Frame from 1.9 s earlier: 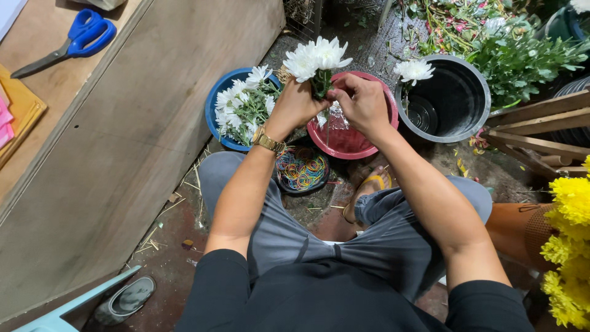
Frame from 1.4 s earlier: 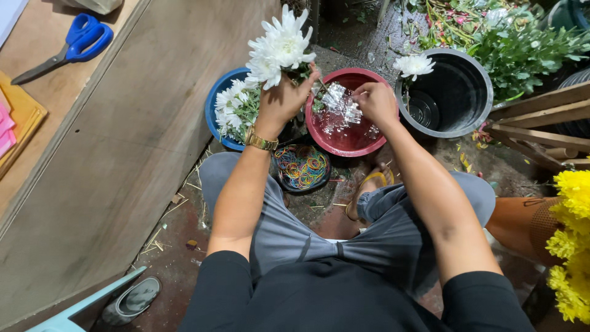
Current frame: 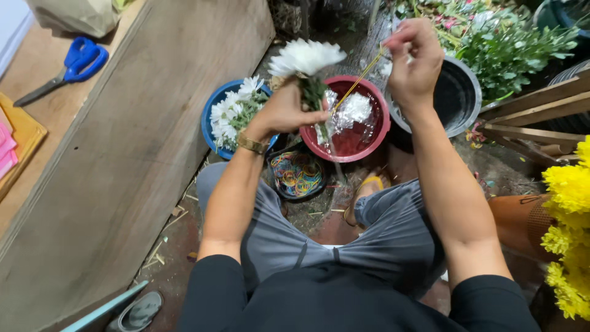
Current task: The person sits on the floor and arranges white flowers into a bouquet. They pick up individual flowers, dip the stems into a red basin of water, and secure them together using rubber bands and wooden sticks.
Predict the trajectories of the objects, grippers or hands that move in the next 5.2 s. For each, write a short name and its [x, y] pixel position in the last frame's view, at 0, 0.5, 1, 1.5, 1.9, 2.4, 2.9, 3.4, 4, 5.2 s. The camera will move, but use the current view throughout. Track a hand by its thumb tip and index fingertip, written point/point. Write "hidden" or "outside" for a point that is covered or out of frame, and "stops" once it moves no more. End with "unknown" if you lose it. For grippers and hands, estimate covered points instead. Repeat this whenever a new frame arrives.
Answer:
white flower bouquet on a stick: [309, 74] [289, 50] [296, 56] [320, 68] [318, 73] [336, 53] [346, 55] [346, 77] [353, 50] [349, 55]
yellow rubber band: [356, 83] [338, 76] [325, 90] hidden hidden hidden [351, 91] hidden hidden hidden
left hand: [330, 117]/[323, 110] [316, 86]/[313, 82] [320, 90]/[319, 80] [325, 114]/[324, 98] [331, 121]/[330, 98] [339, 96]/[335, 92] [341, 102]/[339, 102] [337, 122]/[337, 127] [339, 86]/[342, 85] [338, 84]/[346, 91]
right hand: [394, 34]/[391, 45] [369, 53]/[370, 67] [338, 79]/[337, 82] [340, 93]/[342, 89] [319, 109]/[321, 105] [329, 84]/[335, 84] [362, 77]/[371, 61] [329, 108]/[352, 113] [342, 84]/[348, 82] [335, 83]/[345, 66]

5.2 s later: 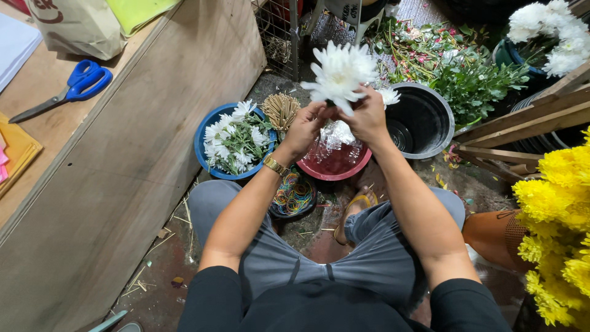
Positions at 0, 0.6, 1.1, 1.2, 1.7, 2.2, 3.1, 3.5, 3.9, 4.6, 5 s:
white flower bouquet on a stick: [340, 83] [342, 78] [328, 71] [327, 69] [337, 71] [338, 70] [455, 45] [406, 104] [382, 116] stops
left hand: [330, 108]/[337, 114] [329, 112]/[330, 109] [317, 100]/[324, 106] [316, 103]/[323, 103] [322, 104]/[333, 116] [320, 107]/[332, 117] [244, 75]/[250, 67] [203, 77]/[212, 72] [212, 89]/[209, 81] [211, 89]/[209, 86] [263, 101]/[259, 99]
right hand: [328, 106]/[336, 92] [333, 106]/[340, 104] [328, 114]/[332, 110] [331, 108]/[336, 106] [334, 95]/[342, 98] [337, 95]/[341, 97] [431, 68]/[452, 56] [401, 122]/[407, 113] [358, 138]/[365, 131] [316, 162]/[323, 148] [329, 127]/[320, 129]

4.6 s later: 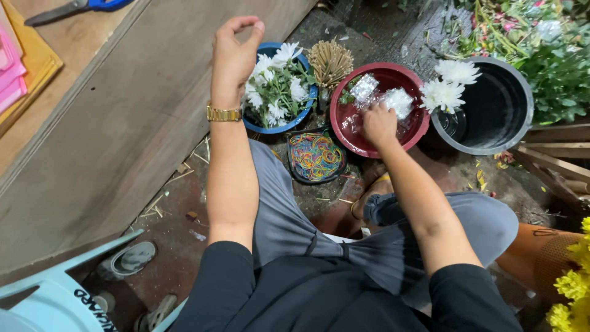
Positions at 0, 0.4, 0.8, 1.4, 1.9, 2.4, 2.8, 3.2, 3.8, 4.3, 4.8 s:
small clear plastic bag: hidden [380, 100] [388, 86] [387, 85] [382, 91] [380, 89] [381, 89] [383, 89] stops
left hand: [262, 24]/[259, 20] [320, 53]/[315, 48] [390, 87]/[386, 87] [389, 92]/[385, 87] [388, 92]/[391, 86] [382, 86]/[382, 84] [392, 92]/[388, 82] [386, 93]/[386, 88] stops
right hand: [354, 131]/[367, 117] [384, 97]/[373, 97] [395, 80]/[398, 75] [395, 79]/[396, 71] [393, 82]/[397, 75] [395, 80]/[397, 75] [398, 81]/[395, 76] [397, 82]/[392, 74] [395, 85]/[390, 78] stops

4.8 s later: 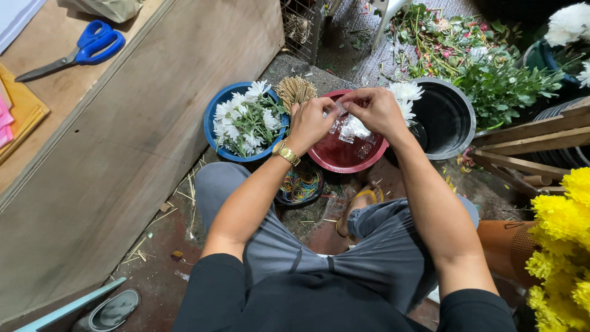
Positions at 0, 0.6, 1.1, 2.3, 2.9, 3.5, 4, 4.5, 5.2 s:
small clear plastic bag: [338, 111] [345, 117] [340, 139] [334, 137] hidden hidden hidden hidden hidden
bunch of white chrysanthemum stems: hidden hidden [220, 118] [204, 100] [219, 132] [206, 84] [233, 91] [172, 53] [231, 76]
left hand: [338, 113]/[339, 111] [244, 60]/[246, 56] [224, 127]/[222, 127] [192, 129]/[188, 123] [230, 149]/[227, 148] [203, 109]/[195, 111] [230, 114]/[224, 115] [205, 86]/[200, 84] [242, 96]/[247, 105]
right hand: [346, 106]/[342, 101] [346, 118]/[345, 110] [338, 136]/[349, 133] [334, 133]/[341, 131] [336, 145]/[340, 142] [337, 132]/[338, 135] [327, 151]/[335, 142] [322, 145]/[326, 145] [323, 140]/[325, 141]

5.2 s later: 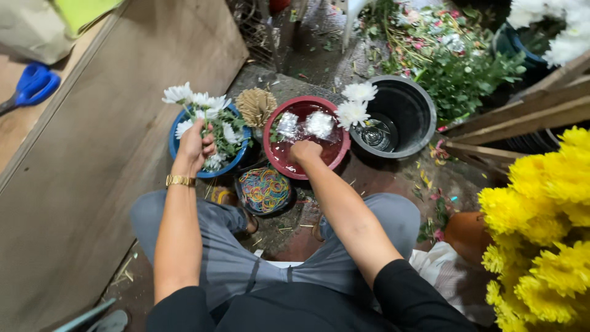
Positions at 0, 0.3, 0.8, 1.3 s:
bunch of white chrysanthemum stems: [192, 101] [196, 91] [224, 104] [221, 88]
left hand: [205, 120]/[211, 127] [194, 115]/[212, 118] [221, 126]/[224, 110] [231, 117]/[221, 109]

